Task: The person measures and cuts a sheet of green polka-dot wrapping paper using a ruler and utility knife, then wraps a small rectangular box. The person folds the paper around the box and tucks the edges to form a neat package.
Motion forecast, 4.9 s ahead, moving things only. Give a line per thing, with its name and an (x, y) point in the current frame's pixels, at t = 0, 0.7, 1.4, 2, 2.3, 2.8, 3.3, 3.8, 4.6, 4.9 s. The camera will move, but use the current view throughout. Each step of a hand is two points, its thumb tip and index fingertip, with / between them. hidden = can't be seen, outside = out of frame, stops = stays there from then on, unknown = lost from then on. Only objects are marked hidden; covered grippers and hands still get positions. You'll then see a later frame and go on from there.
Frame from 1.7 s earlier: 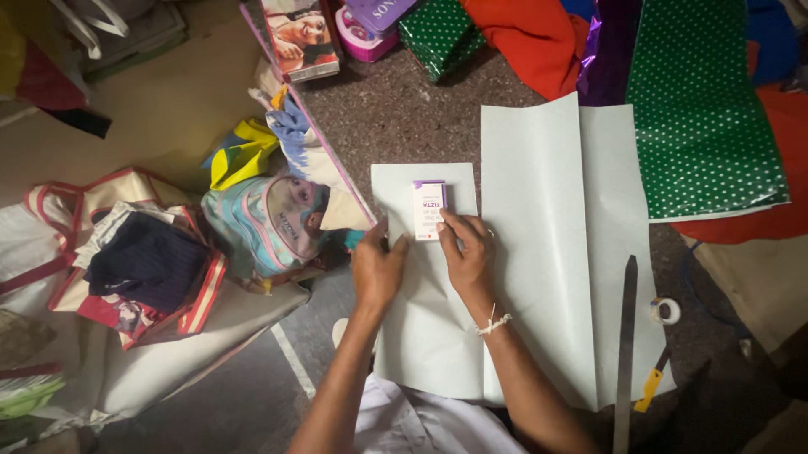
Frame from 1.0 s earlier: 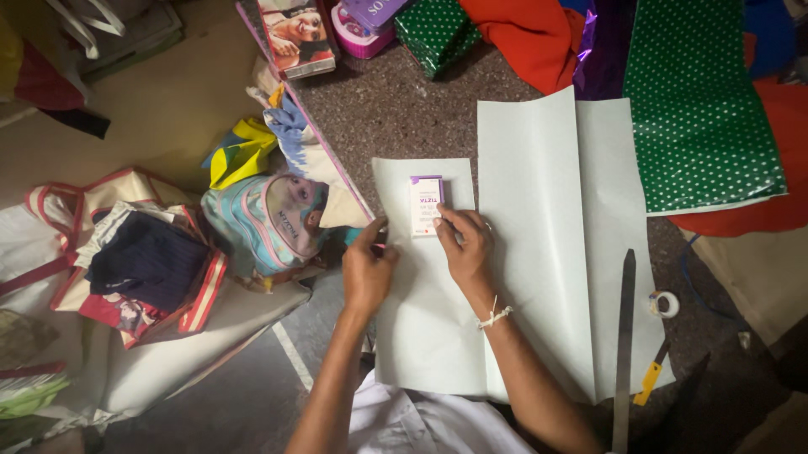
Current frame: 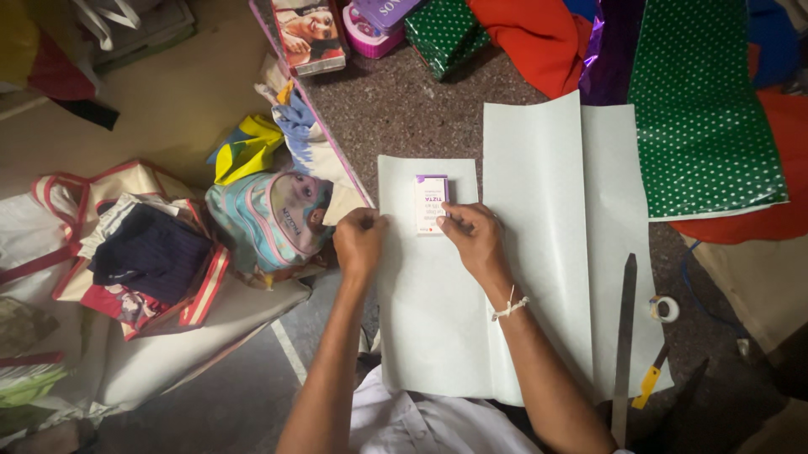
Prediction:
left hand: (383, 217)/(376, 215) (432, 221)/(427, 216) (434, 231)/(430, 222) (434, 232)/(432, 223) (433, 231)/(433, 223) (432, 230)/(431, 217) (431, 231)/(432, 218) (432, 232)/(432, 221) (433, 234)/(434, 222) (410, 233)/(405, 202)
right hand: (440, 221)/(445, 206) (446, 221)/(445, 204) (475, 208)/(484, 194) (469, 205)/(472, 188) (467, 211)/(482, 183) (448, 208)/(449, 198) (447, 216)/(438, 198) (446, 216)/(438, 200) (450, 220)/(447, 201) (446, 219)/(446, 204)

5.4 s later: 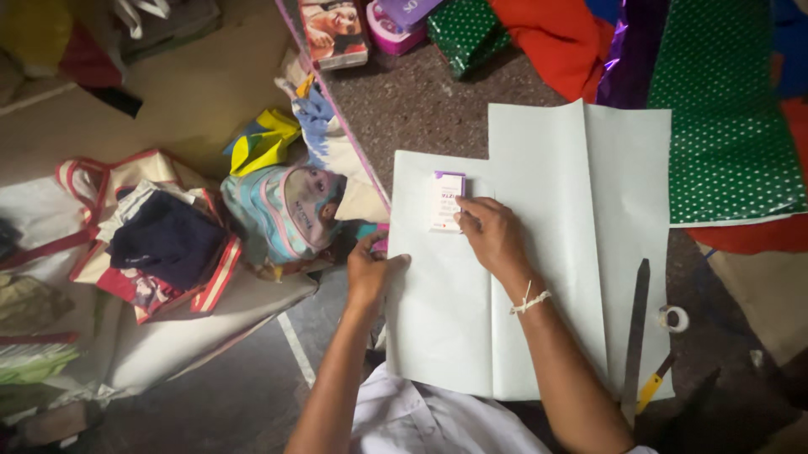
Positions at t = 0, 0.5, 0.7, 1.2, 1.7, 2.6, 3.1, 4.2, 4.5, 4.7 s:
wrapping paper sheet with white backing: (533, 256) (531, 256) (532, 258) (530, 254) (528, 255) (523, 255) (517, 252) stops
small white and purple box: (447, 202) (444, 201) (445, 203) (446, 199) (446, 199) (444, 195) (532, 173) (538, 181) stops
left hand: (406, 259)/(388, 235) (407, 252)/(386, 224) (407, 249)/(380, 222) (416, 261)/(412, 241) (414, 255)/(411, 248) (408, 252)/(379, 222) (406, 252)/(377, 222) (406, 252)/(374, 221) (405, 248)/(375, 218) (399, 241)/(383, 223)
right hand: (459, 215)/(459, 201) (450, 222)/(457, 203) (445, 228)/(456, 201) (443, 266)/(449, 246) (448, 255)/(447, 251) (423, 217)/(461, 169) (524, 193)/(561, 162) (444, 162)/(454, 140) (459, 157)/(466, 153) (469, 155)/(473, 154)

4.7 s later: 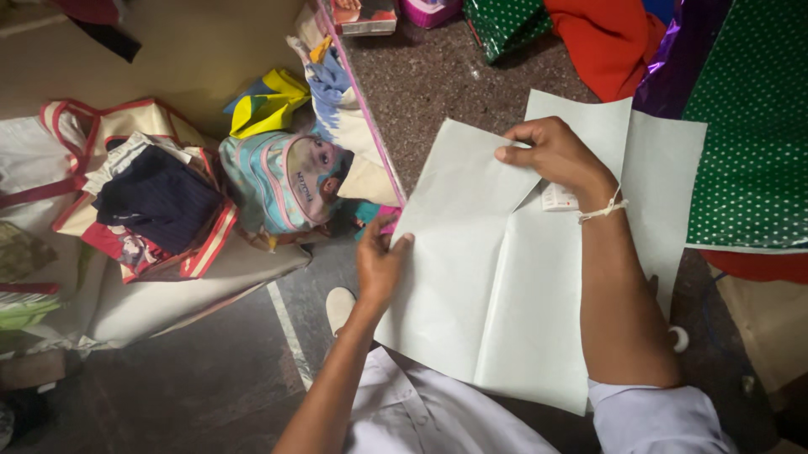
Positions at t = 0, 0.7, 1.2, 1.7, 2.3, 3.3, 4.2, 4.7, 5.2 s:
wrapping paper sheet with white backing: (538, 256) (538, 256) (540, 255) (546, 264) (540, 272) (538, 263) stops
long steel ruler: (653, 285) (653, 285) (653, 285) (645, 373) (640, 384) (513, 326) (524, 318) stops
left hand: (410, 236)/(395, 215) (401, 226)/(405, 225) (408, 238)/(399, 225) (512, 351)/(519, 301) (508, 355)/(515, 306) (412, 249)/(406, 229) (409, 240)/(408, 250) (407, 247)/(405, 259) (405, 251)/(405, 260)
right hand: (498, 153)/(501, 152) (489, 143)/(492, 133) (573, 217)/(587, 200) (620, 369)/(650, 366) (627, 381)/(635, 379) (509, 291)/(524, 270) (511, 286)/(514, 258) stops

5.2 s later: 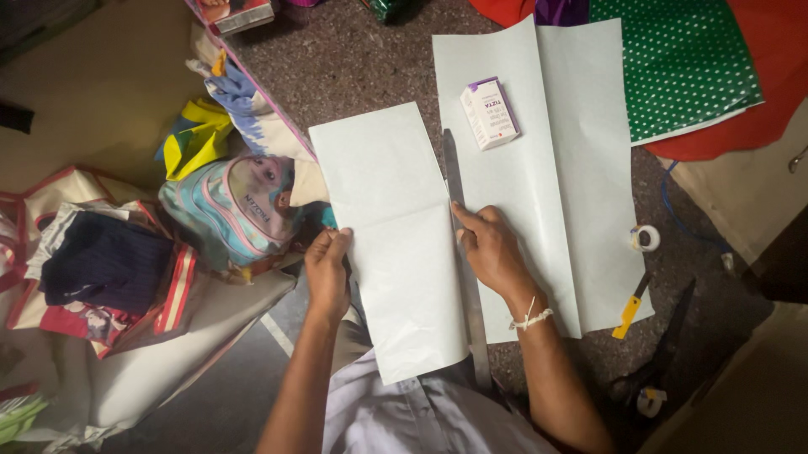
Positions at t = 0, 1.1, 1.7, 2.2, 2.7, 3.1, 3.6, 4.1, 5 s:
wrapping paper sheet with white backing: (481, 197) (481, 195) (484, 197) (485, 200) (480, 204) (515, 176) (506, 170) stops
long steel ruler: (466, 261) (464, 257) (464, 261) (464, 265) (500, 233) (566, 195) (455, 221) (394, 222) (387, 211)
left hand: (346, 232)/(347, 241) (345, 235)/(349, 247) (353, 232)/(355, 233) (352, 226)/(355, 228) (362, 225)/(355, 217) (395, 199)/(355, 156) (329, 245)/(318, 233) (315, 246)/(324, 247) (452, 260)/(436, 222)
right hand: (462, 235)/(455, 205) (460, 229)/(453, 202) (457, 230)/(480, 210) (457, 246)/(477, 245) (492, 231)/(507, 207) (547, 183)/(554, 177) (429, 235)/(423, 207) (396, 242)/(388, 215) (446, 223)/(446, 202)

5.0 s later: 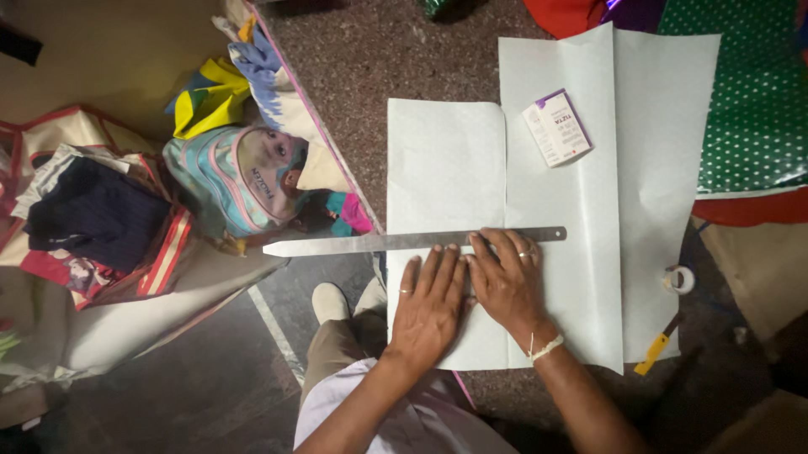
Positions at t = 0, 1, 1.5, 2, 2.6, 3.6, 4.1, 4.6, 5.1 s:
long steel ruler: (417, 241) (421, 234) (420, 230) stops
left hand: (471, 299)/(461, 256) (472, 308)/(456, 249) (474, 313)/(455, 245) (476, 308)/(456, 242) stops
right hand: (471, 258)/(475, 237) (482, 254)/(487, 234) (481, 252)/(488, 234) (429, 124)/(436, 72) (430, 137)/(431, 100) (468, 138)/(469, 131) (472, 133)/(476, 129) stops

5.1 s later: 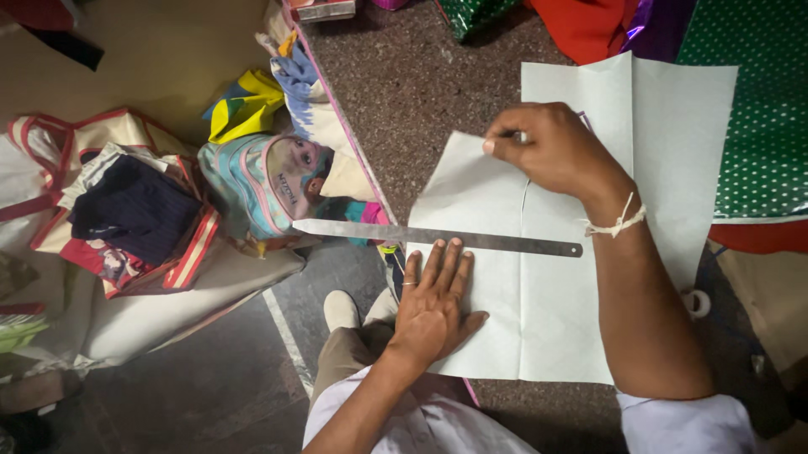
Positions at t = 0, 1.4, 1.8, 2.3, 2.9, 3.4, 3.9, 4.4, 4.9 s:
long steel ruler: (438, 237) (437, 238) (436, 238) (436, 245) (436, 244) (438, 238) (440, 244) (439, 262) (539, 283)
left hand: (485, 316)/(464, 251) (485, 317)/(465, 251) (483, 316)/(465, 252) (471, 293)/(460, 254) (459, 277)/(438, 238) (412, 238)/(398, 217) (395, 202)/(370, 164) (349, 262)/(343, 256) (428, 240)/(423, 244)
right hand: (490, 147)/(491, 144) (487, 180)/(475, 153) (492, 158)/(488, 137) (500, 132)/(500, 114) (497, 124)/(496, 112) (505, 124)/(504, 112) (462, 268)/(462, 243) (462, 269)/(464, 268) (551, 341)/(569, 312)

